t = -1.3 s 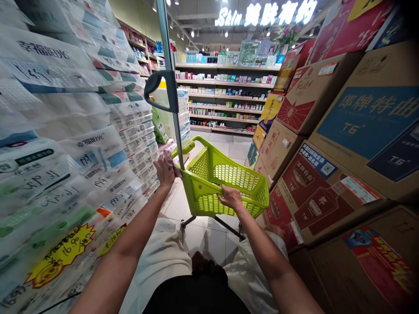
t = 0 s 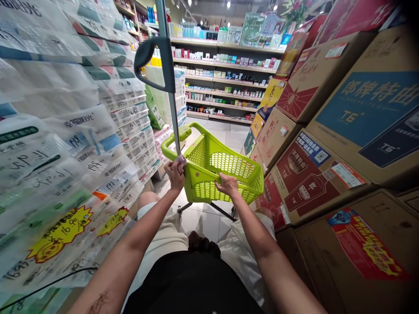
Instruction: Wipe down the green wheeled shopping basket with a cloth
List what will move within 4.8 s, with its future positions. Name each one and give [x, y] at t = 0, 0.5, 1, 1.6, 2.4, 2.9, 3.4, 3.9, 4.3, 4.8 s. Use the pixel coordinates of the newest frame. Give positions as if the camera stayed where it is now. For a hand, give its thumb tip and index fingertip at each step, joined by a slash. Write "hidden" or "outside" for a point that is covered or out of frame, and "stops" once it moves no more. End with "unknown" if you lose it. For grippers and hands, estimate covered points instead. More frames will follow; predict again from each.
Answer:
pale pink cloth: [179, 163] [179, 171] [190, 175] [197, 177] [205, 187] [187, 183] [179, 176] [192, 185] [187, 182] [183, 177]
left hand: [184, 172]/[183, 167] [182, 173]/[178, 170] [195, 180]/[187, 174] [198, 183]/[194, 175] [206, 191]/[206, 186] [190, 187]/[187, 183] [184, 180]/[180, 180] [190, 180]/[187, 181] [178, 169]/[182, 174] [186, 180]/[181, 173]
right hand: [216, 182]/[220, 180] [217, 181]/[221, 180] [217, 182]/[221, 180] [220, 182]/[221, 181] [223, 181]/[221, 179] [223, 182]/[221, 180] [225, 183]/[223, 182] [228, 182]/[224, 177] [220, 181]/[216, 176] [224, 183]/[222, 180]

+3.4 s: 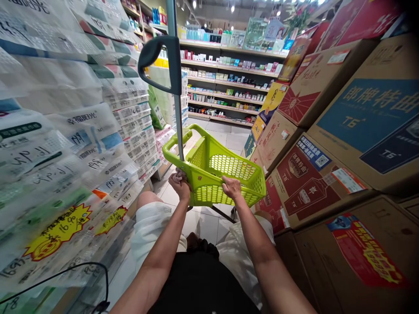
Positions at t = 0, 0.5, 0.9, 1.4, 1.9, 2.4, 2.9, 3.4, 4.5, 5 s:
pale pink cloth: [179, 176] [192, 186] [187, 183] [184, 177] [194, 163] [196, 170] [204, 171] [223, 164] [194, 163] [182, 163]
left hand: [183, 180]/[180, 180] [190, 180]/[187, 181] [179, 169]/[182, 175] [187, 180]/[181, 174] [198, 167]/[199, 168] [202, 176]/[201, 173] [219, 169]/[209, 170] [228, 150]/[227, 154] [191, 165]/[193, 160] [191, 174]/[184, 166]
right hand: [224, 185]/[223, 183] [228, 184]/[224, 179] [219, 182]/[216, 177] [223, 185]/[222, 181] [233, 182]/[229, 178] [232, 179]/[228, 174] [233, 178]/[229, 174] [235, 176]/[231, 174] [232, 174]/[228, 173] [212, 183]/[205, 174]

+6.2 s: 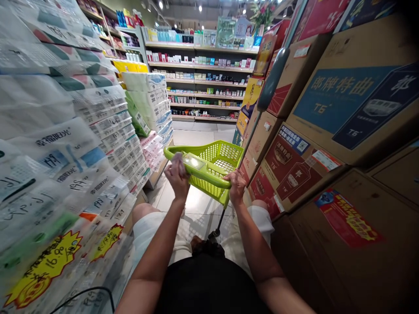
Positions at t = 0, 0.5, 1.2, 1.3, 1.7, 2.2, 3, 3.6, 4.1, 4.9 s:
green wheeled shopping basket: [209, 167] [210, 169] [216, 164] [216, 163] [217, 162] [213, 163] [206, 165] [204, 167] stops
pale pink cloth: [178, 163] [187, 164] [198, 157] [205, 157] [200, 157] [209, 161] [210, 174] [185, 169] [178, 168] [182, 182]
left hand: [182, 174]/[179, 162] [189, 162]/[190, 159] [200, 152]/[202, 154] [206, 154]/[208, 157] [212, 152]/[211, 156] [216, 157]/[212, 160] [232, 170]/[230, 173] [189, 172]/[191, 167] [184, 170]/[185, 171] [189, 173]/[187, 176]
right hand: [234, 176]/[224, 184] [233, 175]/[225, 183] [234, 169]/[226, 177] [233, 168]/[226, 177] [234, 169]/[228, 177] [240, 168]/[232, 176] [248, 168]/[240, 177] [243, 166]/[241, 176] [228, 169]/[227, 176] [235, 168]/[233, 172]

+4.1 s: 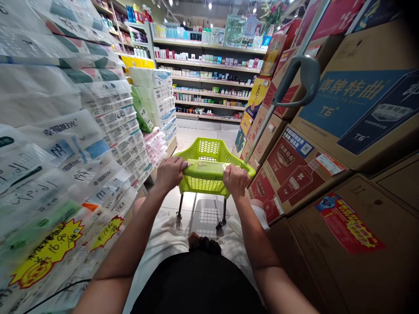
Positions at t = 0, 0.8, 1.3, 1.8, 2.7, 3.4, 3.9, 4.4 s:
pale pink cloth: [179, 164] [182, 178] [180, 176] [188, 182] hidden [183, 175] [188, 173] [184, 176]
left hand: [185, 166]/[186, 167] [189, 169]/[187, 172] [174, 169]/[182, 167] [197, 171]/[189, 177] unknown
right hand: [228, 167]/[227, 174] [236, 167]/[234, 171] [240, 168]/[236, 170] [243, 167]/[239, 170] [246, 167]/[241, 170] [204, 182]/[204, 189] [220, 181]/[217, 188] [220, 180]/[217, 186]

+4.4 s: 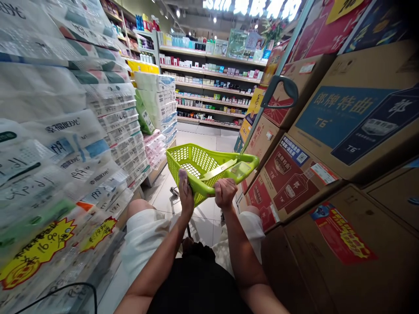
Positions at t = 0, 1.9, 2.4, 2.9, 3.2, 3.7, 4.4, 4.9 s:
pale pink cloth: [183, 178] [184, 189] [182, 183] [180, 177] [179, 174] [185, 179] [193, 171] [178, 179]
left hand: [188, 181]/[189, 173] [193, 194]/[184, 184] unknown
right hand: [218, 182]/[214, 189] [219, 183]/[215, 189] [221, 183]/[217, 190] [221, 184]/[217, 190] [228, 183]/[226, 192] [237, 181]/[232, 188] [234, 181]/[231, 190] [232, 181]/[229, 190]

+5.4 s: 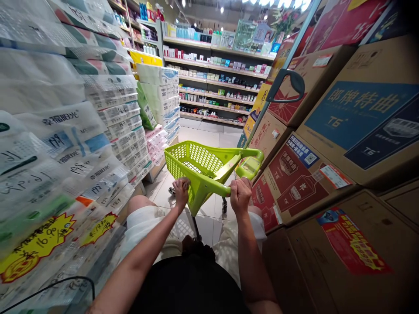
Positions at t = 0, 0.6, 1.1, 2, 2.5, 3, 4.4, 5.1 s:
pale pink cloth: [183, 183] [187, 192] [192, 186] [197, 197] [200, 200] [195, 201] [189, 180] [206, 180]
left hand: [184, 182]/[185, 181] [188, 191]/[190, 188] [193, 187]/[194, 185] [198, 202]/[199, 197] [202, 207]/[205, 203] [196, 208]/[198, 202] [195, 182]/[197, 175] [201, 183]/[207, 175]
right hand: [234, 181]/[231, 191] [232, 180]/[231, 191] [233, 180]/[231, 191] [234, 179]/[232, 191] [234, 180]/[232, 191] [233, 179]/[231, 191] [238, 182]/[236, 183] [229, 186]/[225, 182]

